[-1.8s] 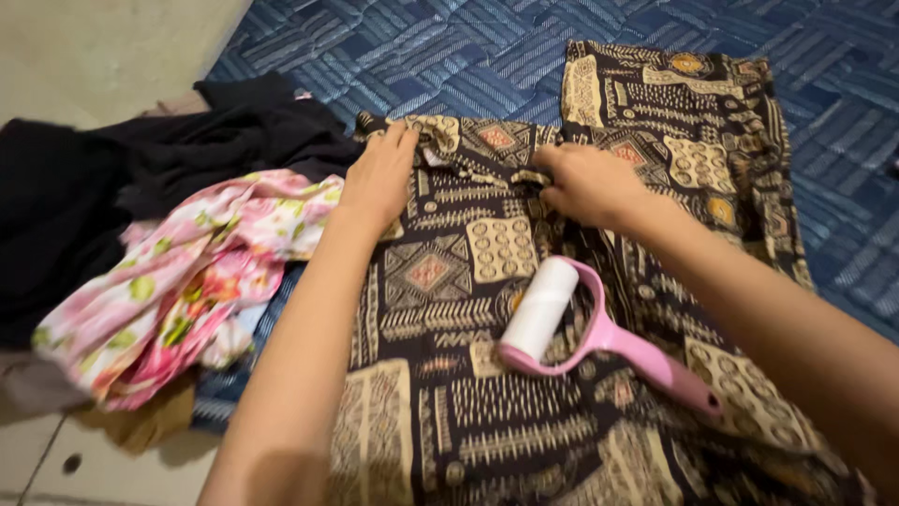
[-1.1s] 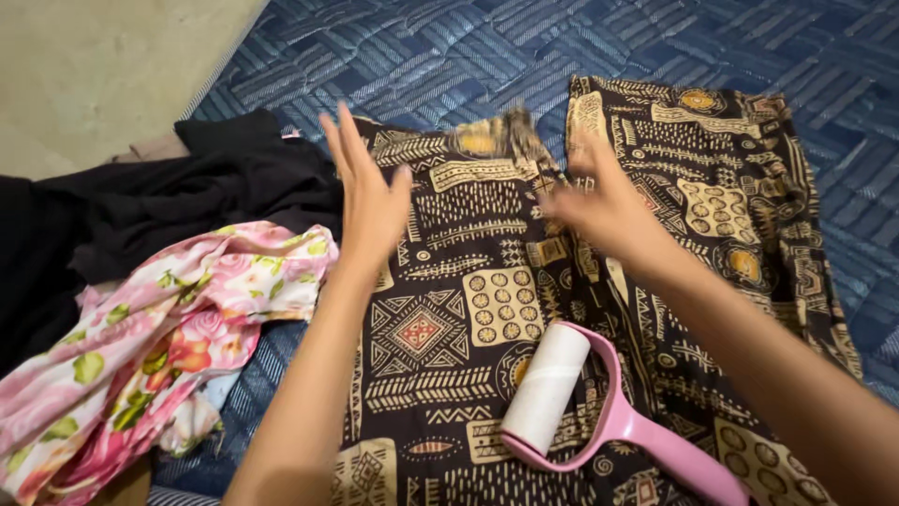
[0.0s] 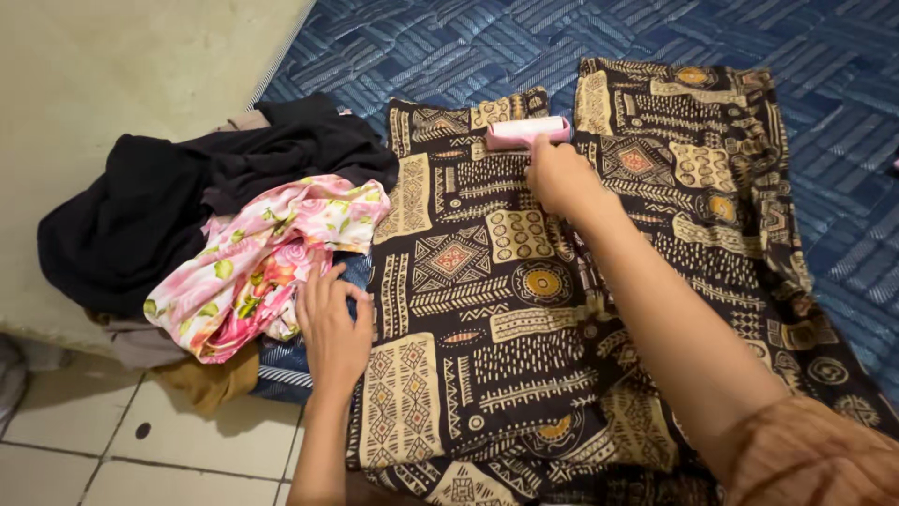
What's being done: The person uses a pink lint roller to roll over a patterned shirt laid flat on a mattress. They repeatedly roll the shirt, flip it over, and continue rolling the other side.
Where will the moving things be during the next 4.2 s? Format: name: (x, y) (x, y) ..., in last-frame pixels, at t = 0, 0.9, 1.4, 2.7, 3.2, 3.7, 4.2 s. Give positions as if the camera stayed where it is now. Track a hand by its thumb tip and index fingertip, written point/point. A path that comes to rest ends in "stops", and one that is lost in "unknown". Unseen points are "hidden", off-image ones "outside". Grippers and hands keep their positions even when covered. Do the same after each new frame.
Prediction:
pink lint roller: (532, 138) (487, 173) (477, 237) (397, 280) (339, 201) (577, 303) (492, 180)
left hand: (366, 299)/(358, 298) (353, 291)/(346, 293) (354, 292)/(346, 298) (351, 296)/(344, 301) (346, 296)/(342, 300) (350, 303)/(345, 308) (351, 302)/(345, 309)
right hand: (530, 169)/(545, 158) (489, 211)/(503, 181) (533, 282)/(539, 281) (452, 350)/(447, 298) (404, 216)/(371, 189) (664, 360)/(650, 320) (529, 193)/(524, 171)

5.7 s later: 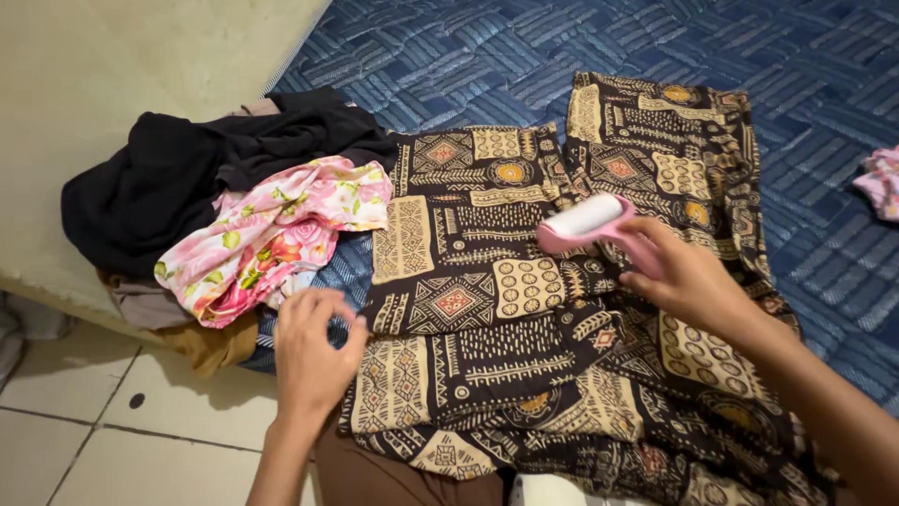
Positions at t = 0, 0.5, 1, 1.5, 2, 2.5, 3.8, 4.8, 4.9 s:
pink lint roller: (597, 228) (545, 164) (565, 230) (493, 137) (555, 294) (422, 120) (457, 290) (477, 214) (439, 166)
left hand: (356, 321)/(345, 322) (386, 284)/(385, 245) (367, 273)/(369, 240) (365, 275)/(369, 241) (362, 268)/(365, 240) (359, 268)/(365, 239) (350, 269)/(353, 239) stops
right hand: (622, 276)/(619, 228) (561, 165)/(567, 172) (591, 271)/(588, 250) (497, 158)/(509, 157) (586, 358)/(575, 298) (423, 154)/(433, 137) (491, 356)/(478, 289) (509, 262)/(503, 223) (464, 191)/(458, 170)

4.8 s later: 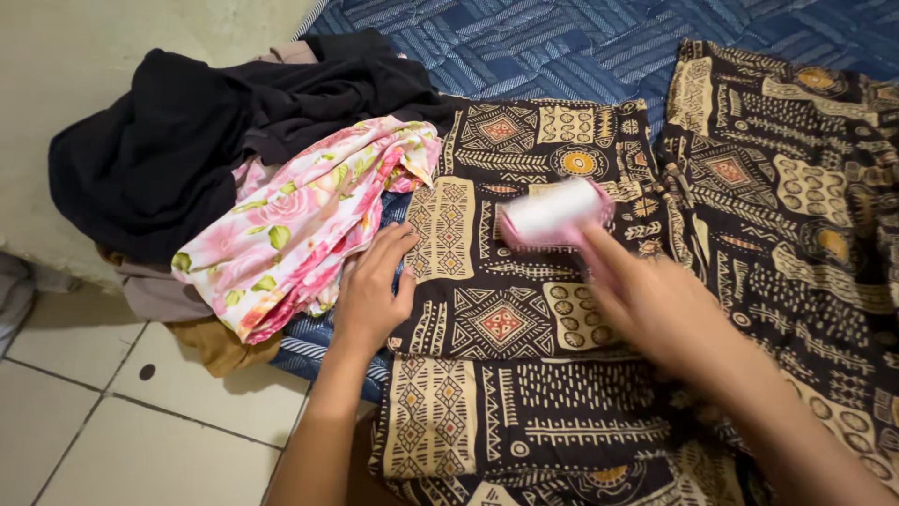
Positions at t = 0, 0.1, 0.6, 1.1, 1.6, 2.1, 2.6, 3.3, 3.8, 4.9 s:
pink lint roller: (562, 224) (520, 159) (657, 249) (609, 121) (839, 407) (802, 286) outside outside outside outside
black and tan patterned garment: (660, 309) (660, 309) (660, 309) (660, 309) (660, 309) (660, 309) (635, 345) (705, 378) (719, 372) (719, 372)
left hand: (406, 271)/(412, 238) (407, 273)/(412, 240) (400, 271)/(409, 239) (407, 276)/(418, 243) (402, 265)/(410, 241) (749, 429)/(727, 374) (566, 337)/(578, 300) (634, 334)/(642, 318) (724, 437)/(715, 371) outside
right hand: (592, 285)/(587, 235) (547, 193)/(540, 165) (704, 301)/(693, 261) (622, 137)/(617, 133) (893, 503)/(892, 423) (806, 350)/(827, 284) outside outside outside outside

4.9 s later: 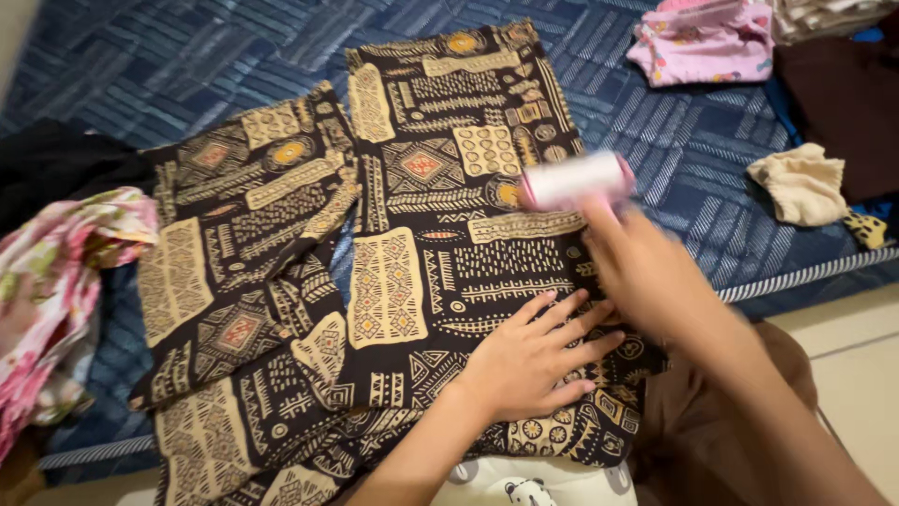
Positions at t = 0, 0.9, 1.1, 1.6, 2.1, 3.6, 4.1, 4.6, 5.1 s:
pink lint roller: (582, 190) (574, 266) (556, 240) (499, 202) (465, 153) (432, 245) (410, 264) (358, 184) (522, 331)
left hand: (593, 386)/(618, 335) (597, 395)/(597, 348) (595, 391)/(597, 339) (547, 371)/(534, 356) (461, 338)/(414, 284) (450, 356)/(403, 303) (436, 390)/(379, 342) (461, 364)/(414, 313) (461, 356)/(420, 301)
right hand: (598, 245)/(589, 202) (598, 355)/(587, 289) (583, 309)/(569, 260) (503, 246)/(496, 200) (464, 183)/(465, 163) (450, 303)/(441, 266) (435, 335)/(423, 289) (369, 220)/(362, 194) (559, 405)/(542, 341)

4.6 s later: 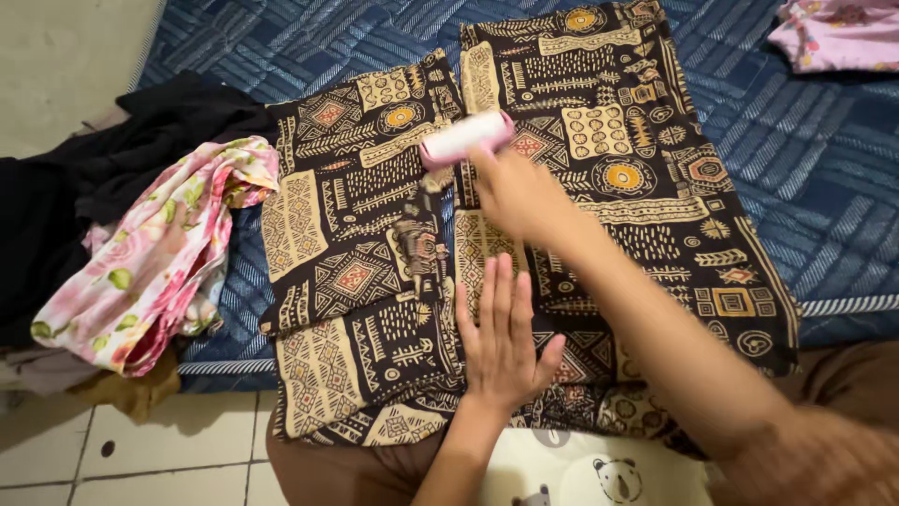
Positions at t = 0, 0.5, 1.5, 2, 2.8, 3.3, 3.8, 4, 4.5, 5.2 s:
pink lint roller: (471, 145) (639, 307) (714, 276) (642, 127) (652, 76) (674, 220) (623, 178) (682, 286) (530, 93) (505, 122)
left hand: (559, 333)/(520, 276) (559, 325)/(523, 266) (542, 288)/(516, 259) (546, 261)/(514, 209) (549, 256)/(517, 205) (542, 262)/(508, 210) unknown
right hand: (477, 181)/(472, 155) (670, 386)/(655, 320) (781, 369)/(766, 318) (658, 172)/(645, 133) (641, 116)/(642, 95) (716, 267)/(697, 236) (623, 214)/(610, 189) (712, 322)/(681, 280) (520, 131)/(518, 110) (518, 142)/(500, 132)

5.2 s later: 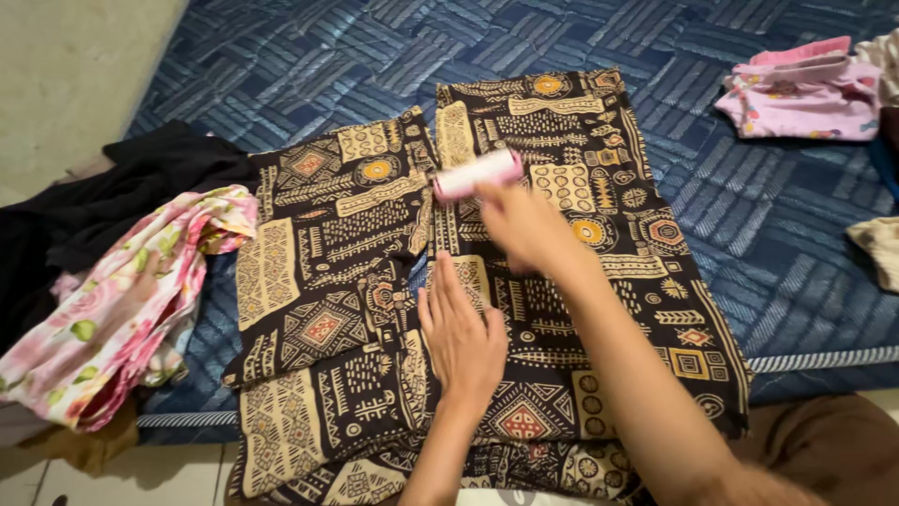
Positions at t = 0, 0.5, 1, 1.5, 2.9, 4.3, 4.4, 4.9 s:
pink lint roller: (480, 181) (665, 299) (615, 161) (648, 210) (658, 292) (507, 200) (538, 273) (465, 157)
black and tan patterned garment: (471, 302) (471, 302) (471, 302) (469, 328) (471, 312) stops
left hand: (486, 305)/(439, 254) (487, 311)/(448, 259) (495, 301)/(464, 255) (425, 284)/(431, 267) (564, 330)/(541, 265) (513, 295)/(463, 239) (502, 300)/(454, 242) (504, 290)/(451, 241)
right hand: (493, 200)/(477, 189) (713, 362)/(700, 316) (634, 212)/(627, 161) (685, 275)/(672, 213) (687, 345)/(680, 302) (505, 250)/(505, 208) (560, 357)/(554, 295) (476, 180)/(471, 165)

